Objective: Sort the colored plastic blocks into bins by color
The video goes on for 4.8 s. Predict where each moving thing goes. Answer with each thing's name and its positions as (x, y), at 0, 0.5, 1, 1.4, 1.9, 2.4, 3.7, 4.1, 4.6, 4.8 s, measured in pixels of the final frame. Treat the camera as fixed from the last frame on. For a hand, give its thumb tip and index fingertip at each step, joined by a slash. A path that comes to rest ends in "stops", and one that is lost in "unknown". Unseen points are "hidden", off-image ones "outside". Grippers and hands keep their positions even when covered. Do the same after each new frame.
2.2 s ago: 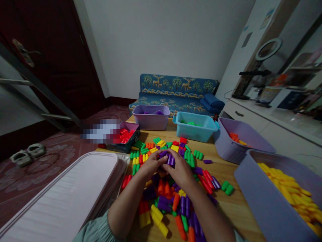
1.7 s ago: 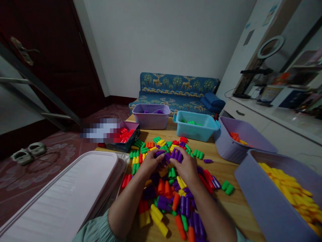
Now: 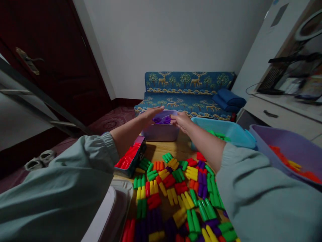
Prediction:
bunch of green blocks: hidden hidden hidden hidden hidden hidden (213, 195) (189, 213) (185, 212) (185, 212)
cluster of mixed-color blocks: hidden outside outside outside (188, 212) (190, 212) hidden hidden hidden hidden
left hand: (165, 106)/(164, 110) outside/(174, 210) outside outside (182, 209)/(187, 187) (183, 207)/(186, 187) (183, 203)/(185, 197) (187, 213)/(182, 187) (182, 207)/(183, 197) (179, 204)/(181, 196)
right hand: (169, 116)/(170, 114) (200, 213)/(191, 203) outside outside (192, 214)/(181, 192) (192, 214)/(181, 192) (221, 203)/(214, 183) (195, 212)/(188, 210) (182, 221)/(187, 230) (183, 220)/(187, 231)

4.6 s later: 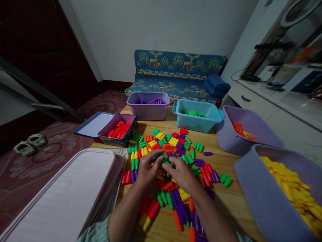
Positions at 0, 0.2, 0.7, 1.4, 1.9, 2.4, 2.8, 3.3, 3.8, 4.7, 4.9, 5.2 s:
bunch of green blocks: (165, 160) (165, 160) (175, 154) (173, 155) (163, 164) (168, 160) (170, 159) (168, 159) (167, 157) (169, 156) (169, 155) (172, 151)
left hand: (163, 157)/(165, 153) (161, 156)/(163, 152) (156, 152)/(153, 140) (148, 152)/(147, 147) (153, 154)/(156, 152) (160, 158)/(163, 153) (162, 161)/(166, 153) (161, 164)/(166, 151) (161, 154)/(160, 152) (165, 157)/(164, 151) (166, 156)/(163, 147) (168, 149)/(167, 144)
right hand: (163, 165)/(166, 170) (163, 164)/(165, 170) (172, 156)/(171, 152) (170, 158)/(169, 153) (160, 171)/(157, 168) (168, 163)/(164, 159) (170, 163)/(167, 160) (168, 164)/(165, 161) (168, 158)/(168, 155) (168, 157)/(167, 152) (170, 155)/(169, 149) (175, 153)/(174, 147)

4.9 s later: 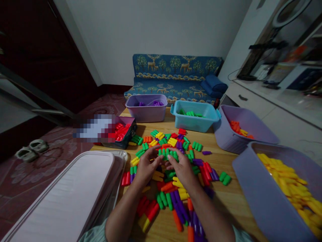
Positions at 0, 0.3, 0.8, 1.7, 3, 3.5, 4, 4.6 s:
bunch of green blocks: (168, 155) (170, 151) (193, 108) (191, 113) (191, 113) hidden hidden hidden
bunch of purple blocks: hidden hidden hidden hidden hidden hidden (157, 164) (156, 149)
left hand: (163, 155)/(161, 148) (166, 149)/(165, 144) (183, 99)/(184, 102) (160, 154)/(162, 146) (159, 156)/(161, 149) (154, 165)/(158, 159) (157, 172)/(160, 163) (161, 149)/(160, 148)
right hand: (167, 155)/(167, 149) (172, 153)/(172, 147) (196, 104)/(194, 103) (180, 156)/(176, 147) (181, 160)/(178, 148) (185, 162)/(186, 154) (182, 159)/(183, 151) (180, 159)/(174, 147)

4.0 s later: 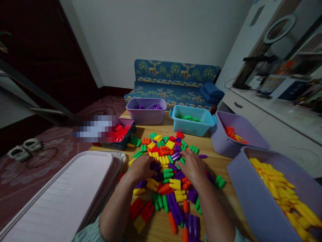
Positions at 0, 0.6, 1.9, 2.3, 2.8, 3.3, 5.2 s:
bunch of purple blocks: (155, 166) (154, 151) (161, 155) (165, 155) (167, 154) (165, 152) (150, 104)
left hand: (154, 174)/(158, 165) (159, 151)/(158, 151) (157, 146)/(163, 146) (161, 157)/(164, 149) (164, 153)/(165, 153) (163, 150)/(163, 146) unknown
right hand: (179, 162)/(180, 154) (177, 162)/(172, 149) (169, 161)/(162, 143) (174, 151)/(175, 145) (173, 152)/(172, 149) (167, 155)/(168, 148) (162, 91)/(157, 96)

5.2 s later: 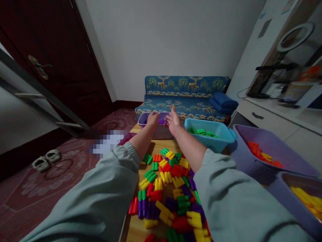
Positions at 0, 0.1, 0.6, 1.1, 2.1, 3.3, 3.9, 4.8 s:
lavender bin of purple blocks: (157, 126) (157, 126) (159, 126) (163, 131) (164, 134) stops
right hand: (174, 107)/(168, 111) (175, 115)/(169, 118) (189, 140)/(183, 140) (197, 148)/(189, 148) (197, 175)/(194, 170) (193, 184)/(182, 174) (195, 185)/(182, 175) (183, 171)/(182, 164)

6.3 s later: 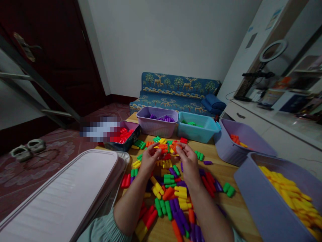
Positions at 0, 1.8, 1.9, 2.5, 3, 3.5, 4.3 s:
bunch of orange blocks: (169, 148) (210, 140) (220, 136) (235, 138) stops
bunch of yellow blocks: hidden (178, 148) (178, 148) (178, 148) (175, 150) (174, 153) (170, 161)
left hand: (164, 149)/(160, 144) (171, 149)/(170, 145) (169, 149)/(169, 145) (166, 150)/(167, 148) (163, 152)/(165, 148) (163, 153)/(166, 149) (165, 167)/(170, 158)
right hand: (177, 147)/(176, 145) (207, 136)/(206, 138) (220, 131)/(219, 134) (219, 131)/(217, 132) (176, 153)/(173, 146) (178, 158)/(176, 152) (179, 165)/(170, 153)

